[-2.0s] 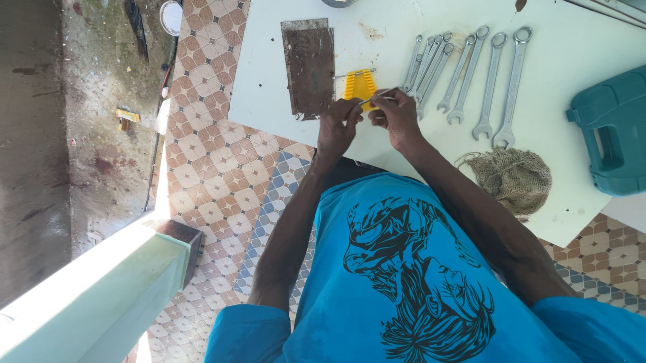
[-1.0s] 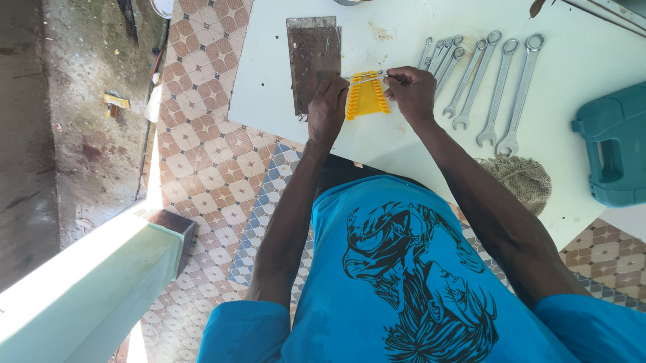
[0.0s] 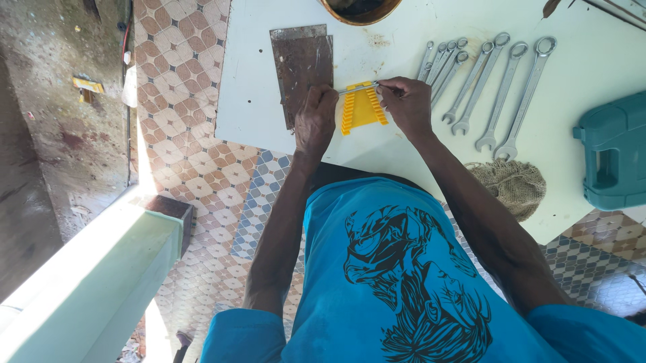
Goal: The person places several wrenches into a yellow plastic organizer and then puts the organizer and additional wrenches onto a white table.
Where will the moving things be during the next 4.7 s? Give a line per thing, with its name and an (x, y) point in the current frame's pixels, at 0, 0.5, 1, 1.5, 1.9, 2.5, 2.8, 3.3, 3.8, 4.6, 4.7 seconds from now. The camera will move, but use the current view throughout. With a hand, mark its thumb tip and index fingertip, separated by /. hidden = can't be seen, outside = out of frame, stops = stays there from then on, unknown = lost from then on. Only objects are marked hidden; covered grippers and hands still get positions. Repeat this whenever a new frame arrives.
yellow plastic wrench organizer: (361, 108) (361, 108) (361, 108) (356, 106) (357, 109) (363, 112) (366, 116) (374, 120) (427, 168) (463, 218) (457, 216)
tiny silver wrench: (359, 86) (359, 86) (359, 86) (352, 84) (354, 86) (357, 88) (361, 90) (365, 100) hidden hidden hidden
small silver wrench: (359, 90) (357, 91) (357, 87) (354, 88) (356, 89) (358, 89) (362, 91) (363, 100) (406, 152) (415, 214) (413, 210)
left hand: (334, 98)/(335, 95) (334, 99)/(334, 92) (333, 95)/(333, 92) (330, 98)/(332, 93) (331, 100)/(335, 95) (334, 92)/(335, 91) (341, 97)/(335, 90) (348, 114)/(341, 106) (376, 152)/(374, 148) (422, 223)/(429, 200) (423, 215)/(426, 193)
right hand: (378, 87)/(377, 81) (379, 89)/(378, 84) (378, 83)/(377, 77) (377, 85)/(376, 83) (377, 86)/(376, 85) (379, 86)/(376, 78) (385, 87)/(384, 78) (379, 117)/(386, 100) (433, 161)/(449, 150) (453, 205)/(462, 213) (451, 207)/(460, 213)

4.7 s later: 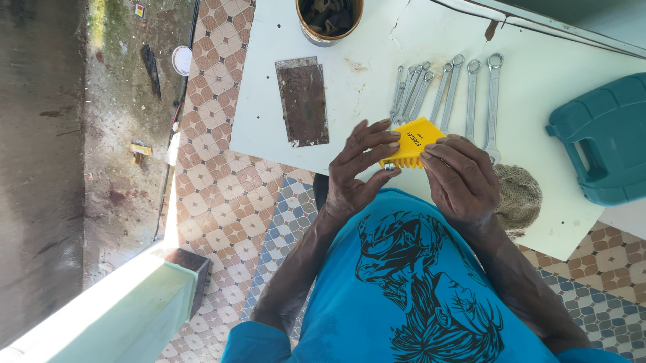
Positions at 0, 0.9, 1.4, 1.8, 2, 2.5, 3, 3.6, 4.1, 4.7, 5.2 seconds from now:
yellow plastic wrench organizer: (414, 144) (402, 145) (378, 134) (346, 131) (352, 131) (374, 118) (390, 107) (392, 107) (389, 107) (390, 105) (396, 103)
small silver wrench: (390, 165) (368, 131) (361, 120) (328, 122) (334, 120) (354, 120) (371, 122) (374, 125) (372, 125) (374, 125) (380, 126)
small silver combination wrench: (405, 92) (405, 92) (405, 92) (405, 92) (405, 92) (405, 99) (376, 118) (374, 118) (373, 124) (374, 123) (377, 116)
left hand: (402, 176)/(397, 147) (382, 147)/(390, 137) (362, 126)/(363, 114) (330, 126)/(327, 116) (337, 123)/(335, 113) (355, 117)/(355, 106) (368, 118)/(367, 108) (371, 120)/(369, 110) (373, 118)/(372, 109) (371, 115)/(372, 107) (377, 113)/(373, 98)
right hand: (419, 158)/(424, 155) (413, 153)/(412, 145) (386, 126)/(391, 106) (406, 112)/(411, 104) (393, 98)/(399, 97) (408, 108)/(412, 112) (381, 134)/(389, 134) (380, 134)/(387, 133) (380, 135)/(386, 134) (381, 136)/(387, 133) (388, 130)/(391, 129)

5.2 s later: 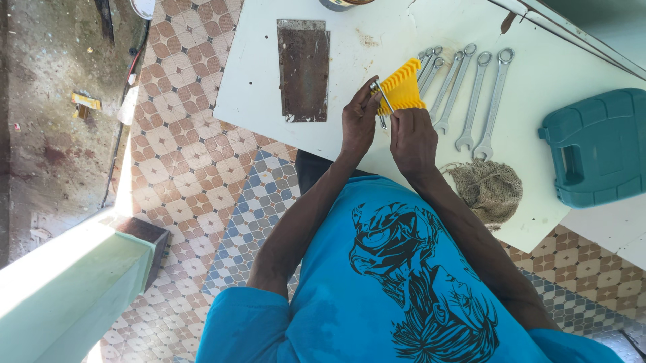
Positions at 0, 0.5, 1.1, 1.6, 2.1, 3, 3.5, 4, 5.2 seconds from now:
yellow plastic wrench organizer: (400, 89) (395, 90) (395, 96) (394, 97) (389, 96) (387, 97) (385, 97) (377, 103) (377, 102)
small silver wrench: (380, 111) (377, 117) (376, 116) (373, 116) (368, 110) (366, 115) (363, 116) (358, 120) (357, 117)
small silver combination wrench: (386, 100) (386, 103) (385, 107) (379, 109) (371, 108) (370, 115) stops
left hand: (378, 97)/(375, 80) (371, 97)/(372, 85) (369, 99)/(372, 90) (368, 102)/(370, 93) (370, 104)/(364, 95) (365, 103)/(363, 93) (362, 103)/(359, 93) (349, 102)/(355, 101) (359, 112)/(362, 106)
right hand: (392, 116)/(396, 116) (405, 107)/(405, 105) (388, 130)/(393, 133) (383, 129)/(392, 136) (377, 130)/(387, 135) (377, 125)/(367, 132) stops

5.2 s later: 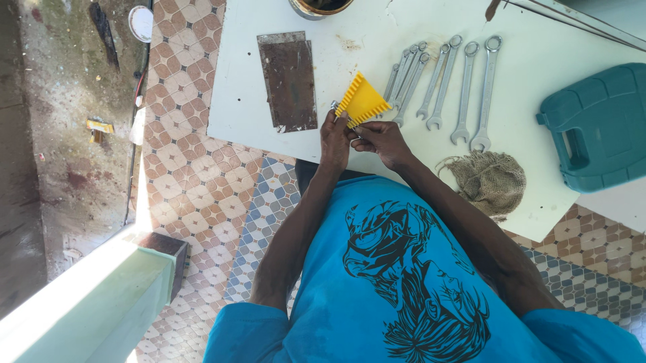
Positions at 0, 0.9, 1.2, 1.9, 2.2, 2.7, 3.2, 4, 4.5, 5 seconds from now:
yellow plastic wrench organizer: (361, 101) (333, 96) (348, 97) (358, 94) (358, 95) (354, 94) (359, 93) (363, 93) (358, 92) (355, 92)
small silver wrench: (343, 118) (322, 118) (337, 119) (345, 117) (346, 118) (342, 119) stops
small silver combination wrench: (346, 118) (324, 116) (340, 117) stops
slim silver combination wrench: (399, 77) (399, 77) (381, 94) (347, 115) stops
left hand: (344, 113)/(348, 107) (314, 108)/(319, 105) (330, 110)/(334, 102) (338, 111)/(343, 104) (339, 113)/(345, 106) (345, 108)/(343, 108) (347, 108)/(345, 100) (345, 113)/(347, 95) (345, 113)/(334, 92) (342, 111)/(331, 90)
right hand: (361, 128)/(354, 128) (394, 93)/(398, 97) (387, 115)/(390, 115) (363, 129)/(367, 126) (362, 129)/(367, 126) (360, 129)/(365, 129) (364, 130)/(364, 129) (362, 129)/(366, 126) (364, 127)/(367, 124) (363, 124)/(367, 122)

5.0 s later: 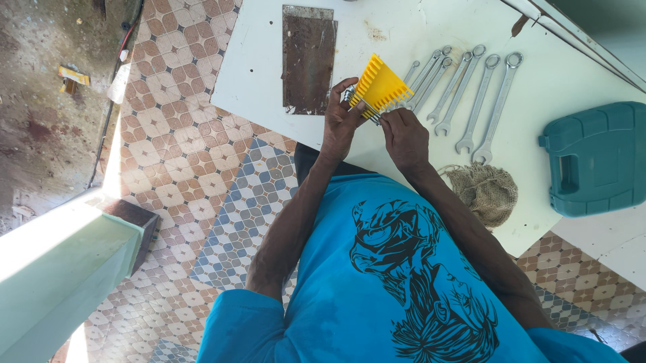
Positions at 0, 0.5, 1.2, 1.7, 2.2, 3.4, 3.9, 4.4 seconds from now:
yellow plastic wrench organizer: (381, 86) (383, 86) (393, 82) (384, 78) (387, 81) (368, 86) (364, 83) (373, 87)
small silver wrench: (361, 108) (364, 108) (376, 106) (367, 101) (365, 103) (351, 110) (349, 108) (356, 111)
small silver combination wrench: (364, 107) (367, 107) (378, 104) (370, 99) (368, 101) (353, 107) (352, 106) (358, 108)
slim silver combination wrench: (368, 106) (370, 105) (382, 98) (374, 94) (372, 96) (357, 107) stops
left hand: (364, 103)/(356, 80) (365, 102)/(364, 80) (378, 103)/(375, 79) (367, 94)/(372, 82) (364, 95)/(369, 95) (333, 86)/(351, 85) (324, 88)/(343, 80) (334, 91)/(353, 84)

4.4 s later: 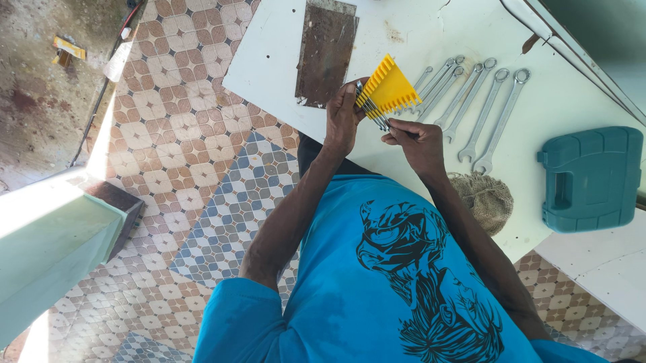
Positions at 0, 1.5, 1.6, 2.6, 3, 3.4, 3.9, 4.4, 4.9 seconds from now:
yellow plastic wrench organizer: (389, 87) (380, 90) (381, 92) (385, 97) (377, 96) (375, 99) (377, 96) (335, 85) (356, 88)
small silver wrench: (369, 109) (361, 114) (362, 114) (366, 113) (360, 117) (361, 120) (360, 116) (323, 108) (340, 108)
small silver combination wrench: (371, 107) (363, 112) (364, 112) (368, 112) (362, 115) (363, 118) (362, 114) (326, 106) (344, 107)
slim silver combination wrench: (374, 106) (366, 111) (367, 112) (370, 111) (366, 115) (366, 118) (365, 114) (332, 108) (348, 108)
left hand: (350, 87)/(369, 83) (353, 83)/(361, 83) (355, 84)/(363, 83) (358, 93)/(360, 80) (345, 92)/(355, 91) (344, 96)/(352, 93) (350, 96)/(355, 88) (315, 89)/(318, 82) (336, 89)/(339, 86)
right hand: (393, 128)/(389, 120) (379, 139)/(377, 127) (377, 141)/(375, 129) (377, 138)/(377, 129) (382, 136)/(380, 126) (380, 140)/(378, 134) (380, 139)/(377, 131) (416, 98)/(420, 95) (413, 94)/(417, 99)

